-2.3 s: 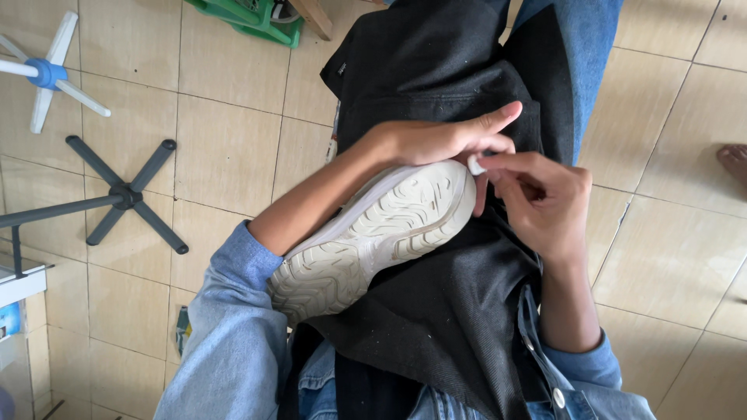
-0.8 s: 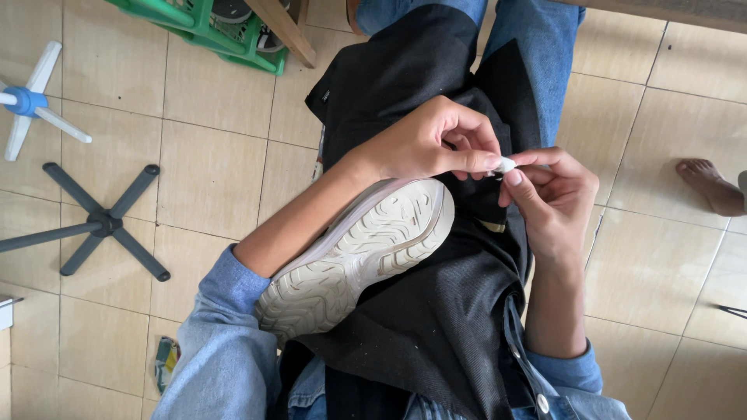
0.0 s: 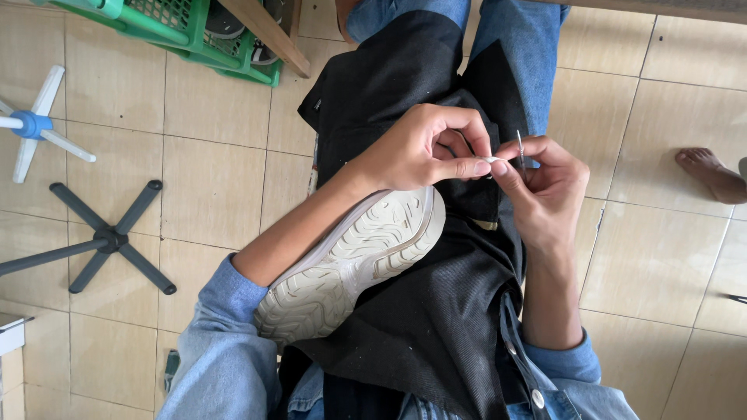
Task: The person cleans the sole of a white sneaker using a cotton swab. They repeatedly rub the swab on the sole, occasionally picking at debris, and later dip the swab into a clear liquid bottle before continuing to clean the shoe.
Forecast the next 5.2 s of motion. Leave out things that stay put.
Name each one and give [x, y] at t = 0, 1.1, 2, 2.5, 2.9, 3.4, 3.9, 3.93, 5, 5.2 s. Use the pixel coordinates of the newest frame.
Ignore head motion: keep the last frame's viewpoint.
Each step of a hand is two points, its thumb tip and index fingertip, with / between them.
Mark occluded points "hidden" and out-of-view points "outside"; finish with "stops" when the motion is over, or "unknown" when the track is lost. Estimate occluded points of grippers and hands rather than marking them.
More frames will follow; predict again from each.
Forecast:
white sneaker: [350, 264] [350, 263] [348, 264] [352, 258] [361, 252] [379, 239] [386, 245] [385, 247] stops
small white cotton swab: [494, 165] [491, 158] [500, 186] [437, 256] [437, 248] [436, 237] [435, 237] [429, 238] [437, 240] [427, 239]
left hand: [491, 178]/[492, 165] [487, 170]/[497, 154] [500, 198]/[495, 185] [462, 237]/[451, 228] [464, 221]/[456, 213] [486, 208]/[479, 191] [486, 215]/[480, 198] [485, 215]/[479, 198] [483, 219]/[477, 197] [482, 218]/[473, 197]
right hand: [493, 165]/[501, 160] [502, 161]/[502, 164] [508, 174]/[511, 187] [472, 250]/[443, 262] [440, 261]/[416, 262] [465, 226]/[442, 240] [468, 229]/[440, 242] [463, 230]/[438, 241] [471, 233]/[445, 243] [459, 234]/[436, 241]

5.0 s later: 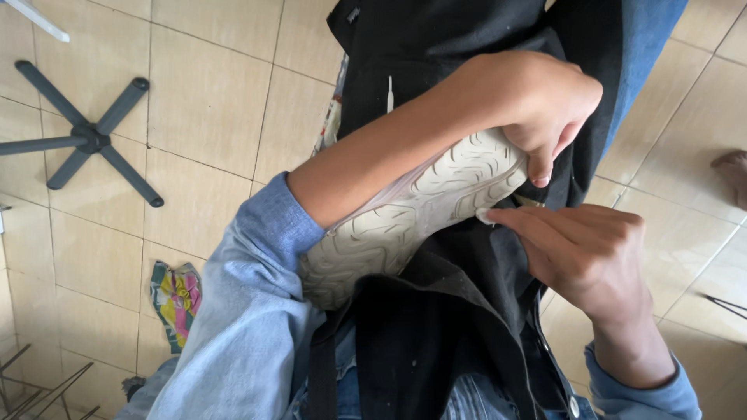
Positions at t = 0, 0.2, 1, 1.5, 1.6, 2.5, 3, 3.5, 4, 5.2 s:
white sneaker: [411, 213] [409, 212] [404, 215] [395, 247] [390, 251] [381, 260] [385, 256] [385, 256] [384, 257] [389, 252]
small white cotton swab: [484, 216] [473, 213] [483, 218] [465, 260] [454, 265] [436, 281] [432, 271] [437, 276] [449, 270] [440, 262]
left hand: [536, 197]/[534, 170] [535, 195]/[529, 168] [539, 195]/[532, 173] [514, 238]/[514, 215] [514, 241]/[510, 216] [500, 251]/[494, 231] [501, 244]/[499, 215] [500, 241]/[496, 221] [501, 239]/[497, 219] [500, 223]/[496, 204]
right hand: [527, 215]/[494, 221] [513, 213]/[484, 217] [514, 220]/[497, 224] [504, 261]/[475, 268] [499, 271]/[462, 271] [473, 286]/[446, 291] [455, 279]/[441, 281] [459, 287]/[447, 287] [474, 278]/[460, 278] [484, 285]/[445, 278]

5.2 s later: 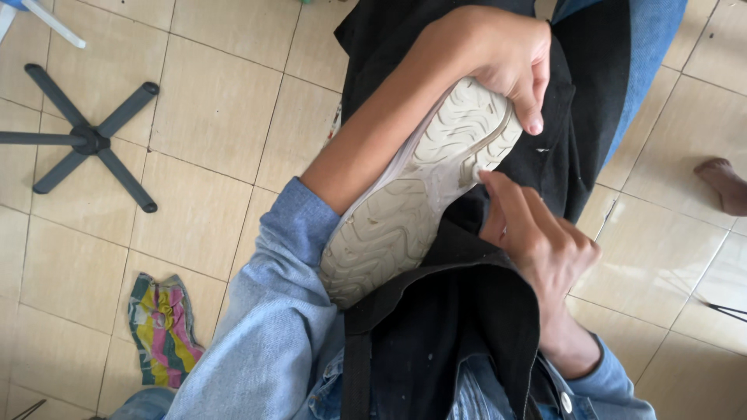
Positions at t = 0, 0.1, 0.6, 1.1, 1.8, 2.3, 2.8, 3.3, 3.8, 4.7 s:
small white cotton swab: [480, 175] [479, 155] [477, 175] [476, 159] [477, 168] [476, 169] [478, 167] [474, 185] [479, 178] [492, 186]
left hand: [536, 140]/[529, 128] [541, 142]/[531, 129] [534, 142]/[528, 127] [535, 147]/[528, 130] [534, 142]/[528, 126] [536, 147]/[528, 132] [538, 148]/[536, 138] [532, 154]/[524, 143] stops
right hand: [525, 197]/[486, 188] [503, 162]/[487, 173] [528, 196]/[485, 188] [503, 168]/[486, 172] [498, 177]/[488, 177] [502, 176]/[491, 177] [499, 177]/[483, 181] [500, 198]/[485, 192] [501, 189]/[489, 185] [524, 182]/[496, 189]

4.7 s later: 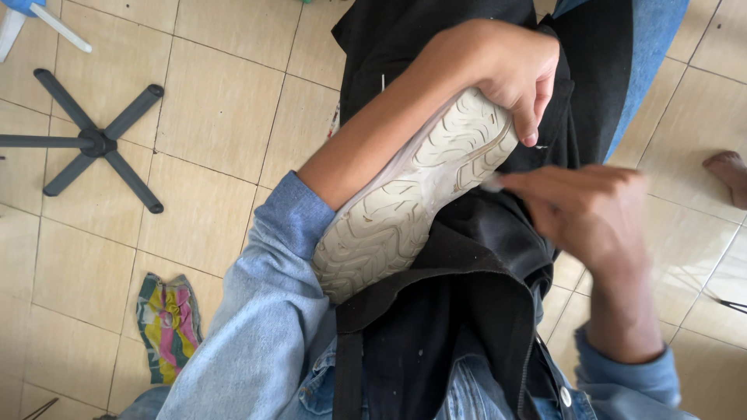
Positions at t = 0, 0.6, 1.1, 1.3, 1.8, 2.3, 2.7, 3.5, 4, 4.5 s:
small white cotton swab: [491, 183] [495, 178] [484, 180] [486, 178] [482, 186] [462, 162] [476, 168] [505, 185] [478, 175] [510, 165]
right hand: [523, 178]/[495, 186] [528, 178]/[506, 182] [521, 176]/[494, 188] [526, 181]/[500, 188] [511, 185]/[492, 190] [488, 171]/[470, 172] [503, 170]/[487, 173] [540, 182]/[513, 194] [505, 170]/[488, 179] [550, 170]/[521, 176]

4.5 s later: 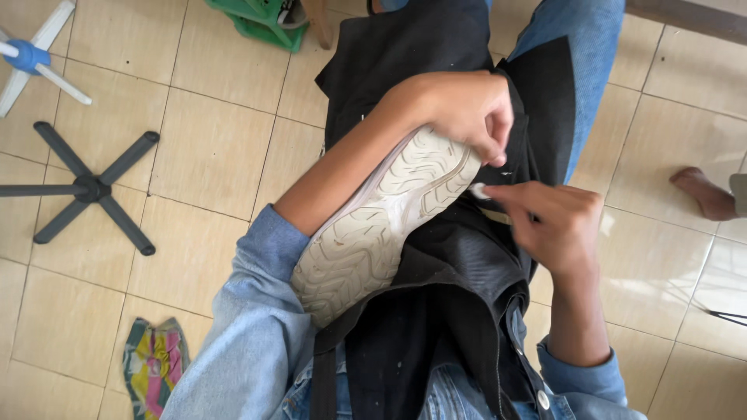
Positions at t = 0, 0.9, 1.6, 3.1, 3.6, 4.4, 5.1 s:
white sneaker: [383, 222] [381, 227] [380, 228] [387, 206] [388, 204] [390, 206] [379, 217]
small white cotton swab: [479, 190] [545, 149] [552, 144] [550, 116] [539, 137] [566, 125] [453, 189]
left hand: [501, 172]/[495, 167] [544, 191]/[560, 159] [557, 162]/[563, 140] [543, 126]/[555, 122] [543, 156]/[537, 148] [569, 138]/[572, 126] [493, 181]/[497, 159]
right hand: [514, 192]/[489, 199] [553, 160]/[557, 152] [551, 156]/[557, 150] [571, 127]/[565, 130] [516, 150]/[545, 150] [561, 129]/[571, 131] [484, 184]/[461, 195]

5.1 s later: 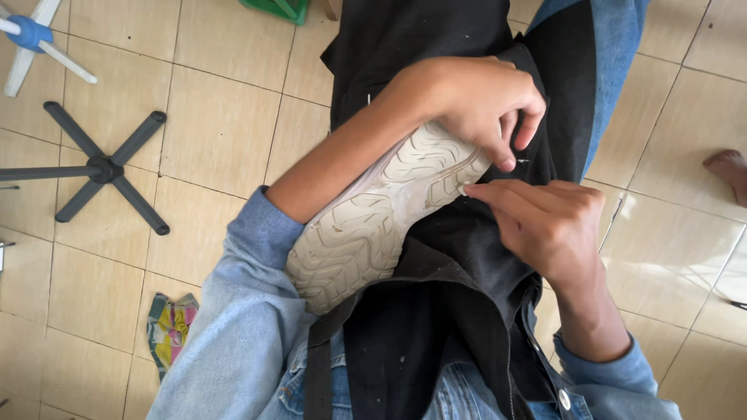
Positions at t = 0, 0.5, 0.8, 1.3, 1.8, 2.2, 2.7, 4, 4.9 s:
white sneaker: [384, 213] [394, 208] [391, 209] [398, 208] [398, 208] [398, 208] [400, 205] [381, 208] [380, 212]
small white cotton swab: [463, 189] [464, 175] [466, 179] [466, 167] [468, 169] [471, 177] [471, 169] [505, 186] [467, 214]
left hand: [508, 180]/[515, 154] [501, 174]/[506, 163] [499, 174]/[504, 160] [506, 170]/[510, 157] [507, 168]/[510, 153] [505, 166]/[509, 152] [508, 161]/[510, 148] [502, 161]/[507, 146] [509, 194]/[486, 183]
right hand: [498, 184]/[472, 196] [489, 184]/[470, 186] [482, 188]/[470, 189] [493, 176]/[472, 174] [495, 178]/[471, 177] [503, 187]/[475, 186] [500, 177]/[475, 178] [522, 188]/[509, 192] [514, 208]/[480, 223]

